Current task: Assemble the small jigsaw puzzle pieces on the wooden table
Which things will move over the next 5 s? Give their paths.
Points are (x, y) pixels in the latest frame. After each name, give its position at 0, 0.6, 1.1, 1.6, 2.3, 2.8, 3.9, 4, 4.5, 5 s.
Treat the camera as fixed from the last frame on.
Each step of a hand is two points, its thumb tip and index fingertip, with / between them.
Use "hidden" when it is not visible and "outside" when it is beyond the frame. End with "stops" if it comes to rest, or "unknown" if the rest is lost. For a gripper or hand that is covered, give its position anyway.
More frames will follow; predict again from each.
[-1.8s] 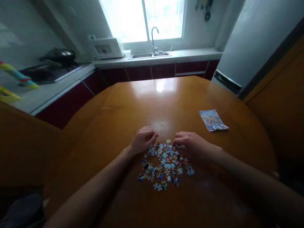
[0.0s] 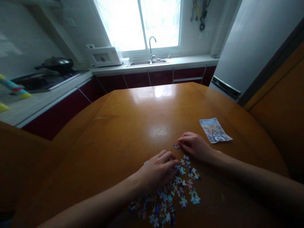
left hand: (176, 171)/(182, 165) (166, 146)/(168, 145) (154, 153)/(153, 156) (149, 163)/(152, 166) (162, 146)/(165, 147) (162, 144)/(165, 144) (162, 144)/(166, 144) (161, 143)/(165, 143) (160, 141)/(164, 141) (160, 141)/(164, 141)
right hand: (180, 144)/(178, 146) (181, 140)/(180, 141) (186, 147)/(182, 150) (189, 162)/(189, 169) (182, 150)/(178, 154) (182, 139)/(178, 143) (174, 162)/(165, 162) (183, 140)/(176, 140) (179, 142)/(178, 142) (179, 147)/(179, 147)

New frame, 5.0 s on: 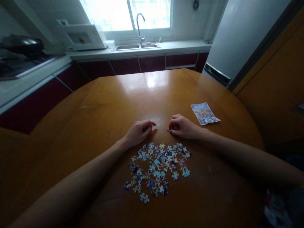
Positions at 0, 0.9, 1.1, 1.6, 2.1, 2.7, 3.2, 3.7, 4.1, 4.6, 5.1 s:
left hand: (152, 126)/(155, 127) (152, 127)/(156, 127) (152, 128)/(156, 128) (152, 128)/(156, 128) (153, 128)/(157, 129) (153, 129)/(157, 130) (153, 129)/(157, 130) (154, 129)/(157, 130) (153, 128)/(156, 129) (136, 154)/(132, 152) (133, 155)/(133, 154)
right hand: (171, 131)/(171, 131) (174, 125)/(173, 124) (177, 118)/(176, 119) (177, 121)/(176, 122) stops

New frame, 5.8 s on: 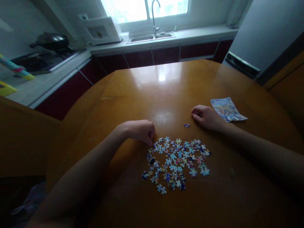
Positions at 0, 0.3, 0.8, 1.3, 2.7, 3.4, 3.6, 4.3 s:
right hand: (193, 116)/(193, 116) (194, 115)/(192, 116) (197, 125)/(194, 126) (199, 141)/(202, 141) (206, 153)/(204, 155) (201, 152)/(205, 154) (198, 157)/(201, 161) (192, 164)/(187, 166)

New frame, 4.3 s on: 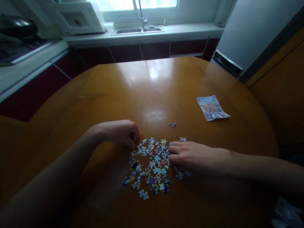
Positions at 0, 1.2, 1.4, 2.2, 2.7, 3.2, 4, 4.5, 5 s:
left hand: (133, 148)/(131, 146) (171, 142)/(175, 130) (170, 141)/(175, 130) (170, 139)/(177, 130) (168, 133)/(174, 127) (167, 135)/(177, 130) (166, 135)/(176, 128) (167, 132)/(175, 128) (153, 113)/(155, 112)
right hand: (176, 166)/(170, 168) (174, 123)/(173, 124) (174, 123)/(173, 124) (179, 118)/(178, 119) (176, 127)/(175, 126) (177, 130)/(175, 128) (177, 130)/(176, 128) (177, 131)/(176, 127) (180, 118)/(179, 119)

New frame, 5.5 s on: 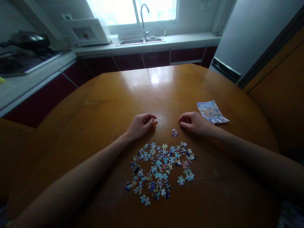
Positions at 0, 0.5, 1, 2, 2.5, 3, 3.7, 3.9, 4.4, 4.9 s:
pale blue jigsaw piece: (184, 144) (184, 144) (184, 144) (178, 120) (174, 126) stops
left hand: (154, 120)/(156, 120) (154, 120)/(156, 120) (154, 120)/(157, 120) (157, 123)/(160, 123) (172, 145)/(177, 138) unknown
right hand: (181, 124)/(179, 124) (180, 124)/(179, 125) (182, 131)/(181, 132) (179, 119)/(177, 119) (175, 125)/(173, 127) (175, 127)/(173, 129) (175, 128)/(175, 131) (179, 128)/(174, 133) (179, 129)/(172, 130) (179, 129)/(174, 133)

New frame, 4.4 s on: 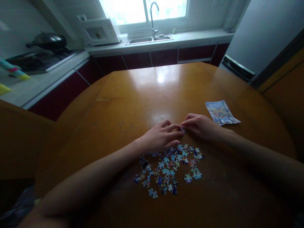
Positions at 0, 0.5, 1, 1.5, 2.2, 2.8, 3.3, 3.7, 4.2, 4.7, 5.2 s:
left hand: (180, 144)/(186, 135) (175, 134)/(180, 132) (168, 119)/(172, 121) (164, 115)/(168, 117) (164, 116)/(168, 117) (168, 121)/(170, 123) (179, 132)/(183, 132) (178, 133)/(184, 132) (178, 133)/(186, 133) (176, 128)/(182, 127) (177, 129)/(182, 126)
right hand: (187, 127)/(180, 128) (187, 128)/(182, 131) (190, 122)/(187, 123) (167, 177)/(170, 180) (168, 192)/(171, 196) (185, 116)/(184, 116) (182, 122)/(180, 123) (181, 122)/(180, 122) (184, 125)/(182, 124) stops

